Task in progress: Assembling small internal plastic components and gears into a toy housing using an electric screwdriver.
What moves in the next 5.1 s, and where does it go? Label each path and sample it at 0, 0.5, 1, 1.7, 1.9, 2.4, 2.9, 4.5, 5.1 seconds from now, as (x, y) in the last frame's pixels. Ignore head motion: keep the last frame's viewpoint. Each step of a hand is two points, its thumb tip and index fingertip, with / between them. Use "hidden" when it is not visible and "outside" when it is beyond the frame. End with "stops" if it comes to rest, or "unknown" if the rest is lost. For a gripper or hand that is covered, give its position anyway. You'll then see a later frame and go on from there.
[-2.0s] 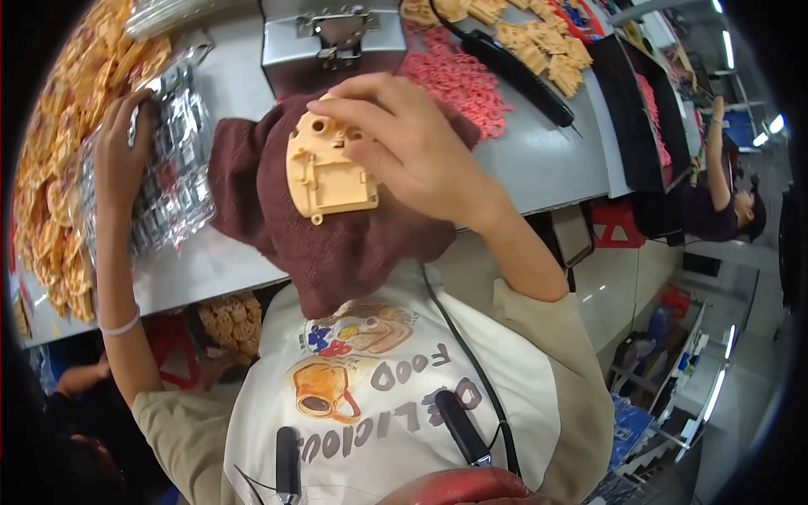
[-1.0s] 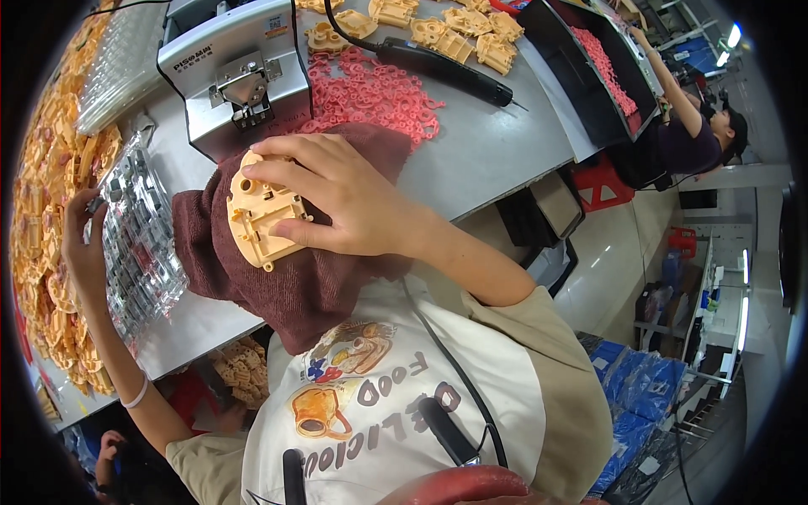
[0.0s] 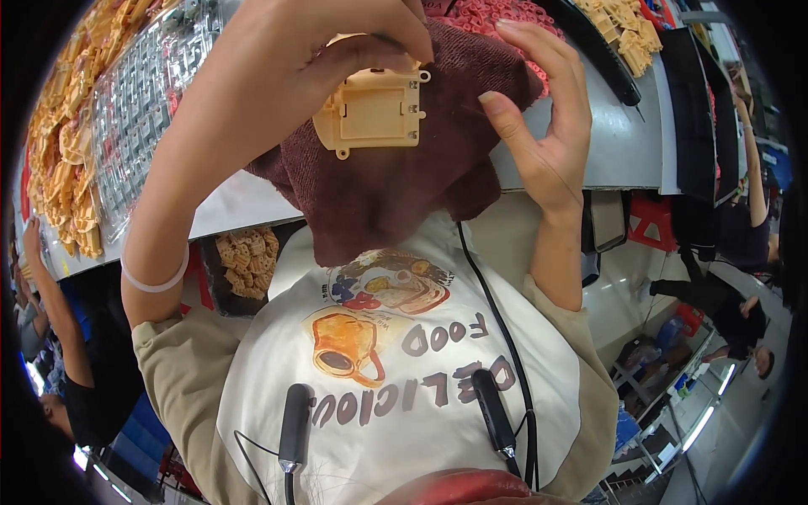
small grey motor: (265, 32) (406, 59) (398, 62) (387, 67) (391, 67) (400, 68) (394, 58) (395, 59) hidden
pink plastic bracket: hidden hidden hidden hidden (531, 20) (473, 20) (388, 61) (392, 59) (413, 66)
black electric screwdriver: (598, 53) (598, 53) (598, 53) (598, 53) hidden hidden hidden (592, 36) (704, 16)
left hand: (382, 57)/(415, 20) (368, 80)/(399, 36) (371, 63)/(408, 43) (369, 70)/(397, 36) (388, 96)/(397, 45) (370, 98)/(363, 31) (406, 113)/(384, 24) (395, 66)/(403, 47) (403, 80)/(408, 56)
right hand: (477, 96)/(499, 33) (537, 75)/(552, 33) (544, 34)/(557, 1) (526, 11)/(521, 11) (547, 13)/outside (465, 12)/outside (392, 61)/(402, 45) (590, 53)/(608, 34) unknown

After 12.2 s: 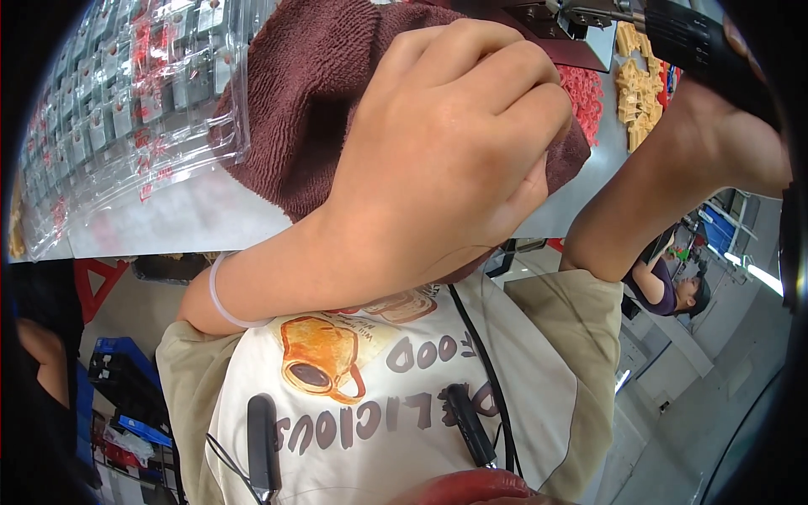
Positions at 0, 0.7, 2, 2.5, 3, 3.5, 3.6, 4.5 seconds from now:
black electric screwdriver: (713, 61) (698, 36) (714, 156) (712, 183) (697, 184) (674, 186) (692, 193) (685, 228)
left hand: (514, 138)/(544, 127) (513, 145)/(553, 135) (506, 162)/(538, 112) (513, 150)/(532, 96) (496, 148)/(502, 90) (526, 146)/(532, 92) (518, 167)/(535, 98) unknown

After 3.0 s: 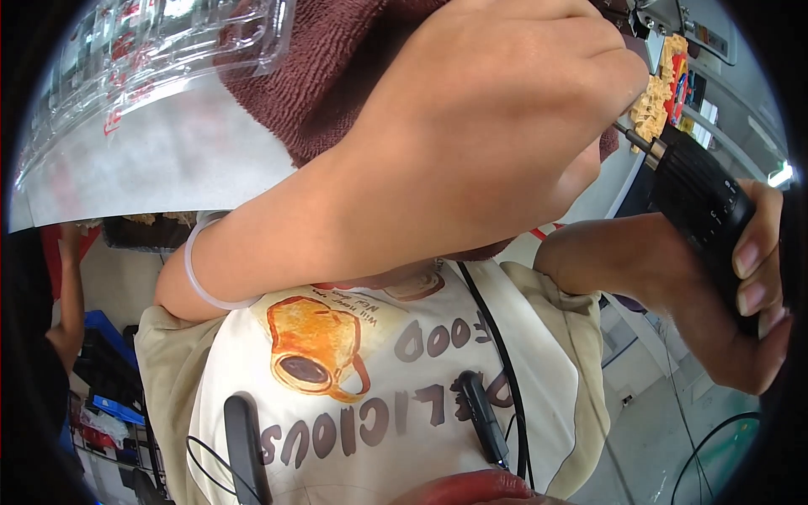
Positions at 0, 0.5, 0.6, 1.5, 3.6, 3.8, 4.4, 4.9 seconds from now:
black electric screwdriver: (727, 215) (720, 223) (735, 237) (714, 264) (640, 273) (663, 296) (658, 269) (659, 240)
maroon cloth: (391, 88) (391, 88) (391, 88) (391, 88) (442, 82) (455, 89) (465, 104) (455, 112)
left hand: (586, 131)/(603, 75) (609, 137)/(621, 86) (594, 156)/(626, 92) unknown

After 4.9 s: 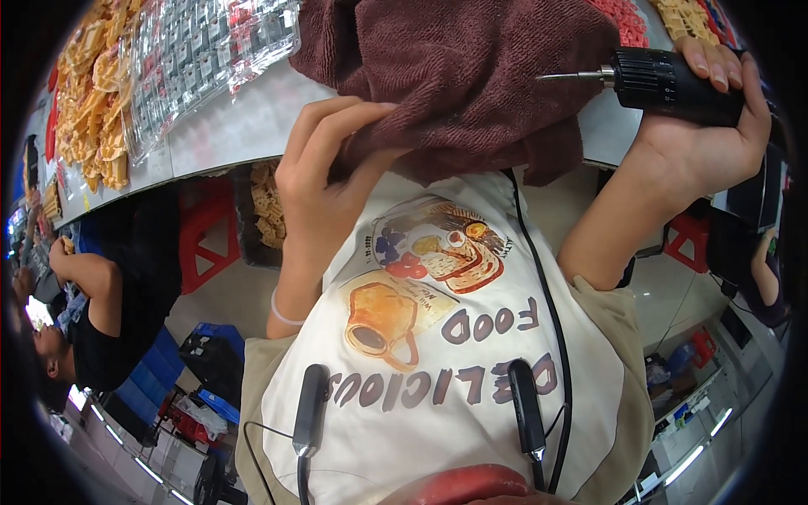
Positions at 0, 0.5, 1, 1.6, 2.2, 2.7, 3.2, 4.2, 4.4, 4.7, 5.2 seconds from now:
black electric screwdriver: (694, 91) (686, 98) (732, 154) (697, 65) (672, 73) stops
maroon cloth: (461, 73) (463, 81) (467, 80) (473, 55) (492, 67) (465, 73) (461, 80) stops
yellow plastic toy housing: hidden hidden hidden hidden (669, 3) (699, 21) (478, 12) (471, 29) (483, 21) (474, 15) (484, 8)
left hand: (399, 153)/(386, 111) (471, 158)/(418, 13) (470, 159)/(422, 15) (258, 104)/(281, 55) (373, 83)/(377, 53) (361, 90)/(361, 58) (492, 105)/outside outside outside outside (499, 42)/outside
right hand: (751, 100)/(748, 86) (741, 95)/(733, 89) (755, 123)/(750, 118) (678, 70)/(705, 64) (670, 11)/outside unknown

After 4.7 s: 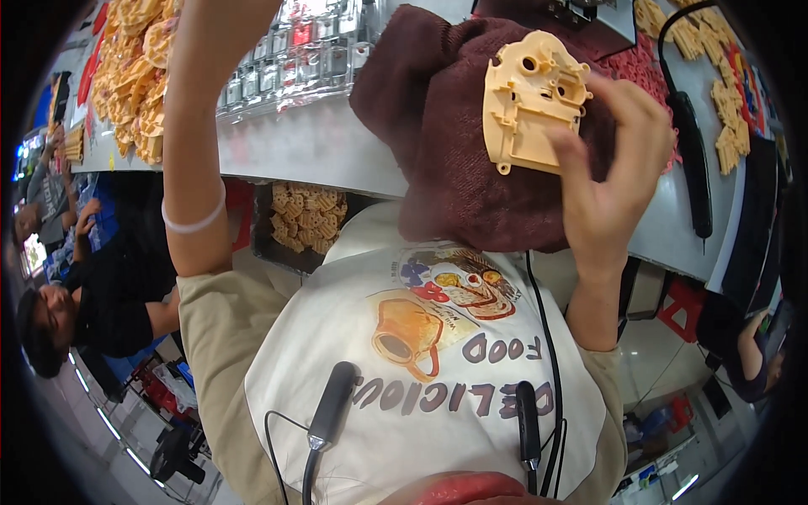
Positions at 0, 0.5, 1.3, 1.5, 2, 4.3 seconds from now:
yellow plastic toy housing: (535, 104) (549, 112) (560, 121) (561, 123) (569, 129) (559, 133)
small grey motor: hidden (589, 168) (590, 104) (591, 108) stops
left hand: outside (551, 143)/(591, 52) (568, 179)/(611, 73) (556, 186)/(612, 73) (562, 192)/(626, 89) (555, 186)/(594, 76)
right hand: (571, 122)/(603, 90) (565, 180)/(599, 132) (660, 104)/(665, 84) (668, 109)/(670, 93) (682, 105)/(679, 86) (595, 117)/(610, 94)

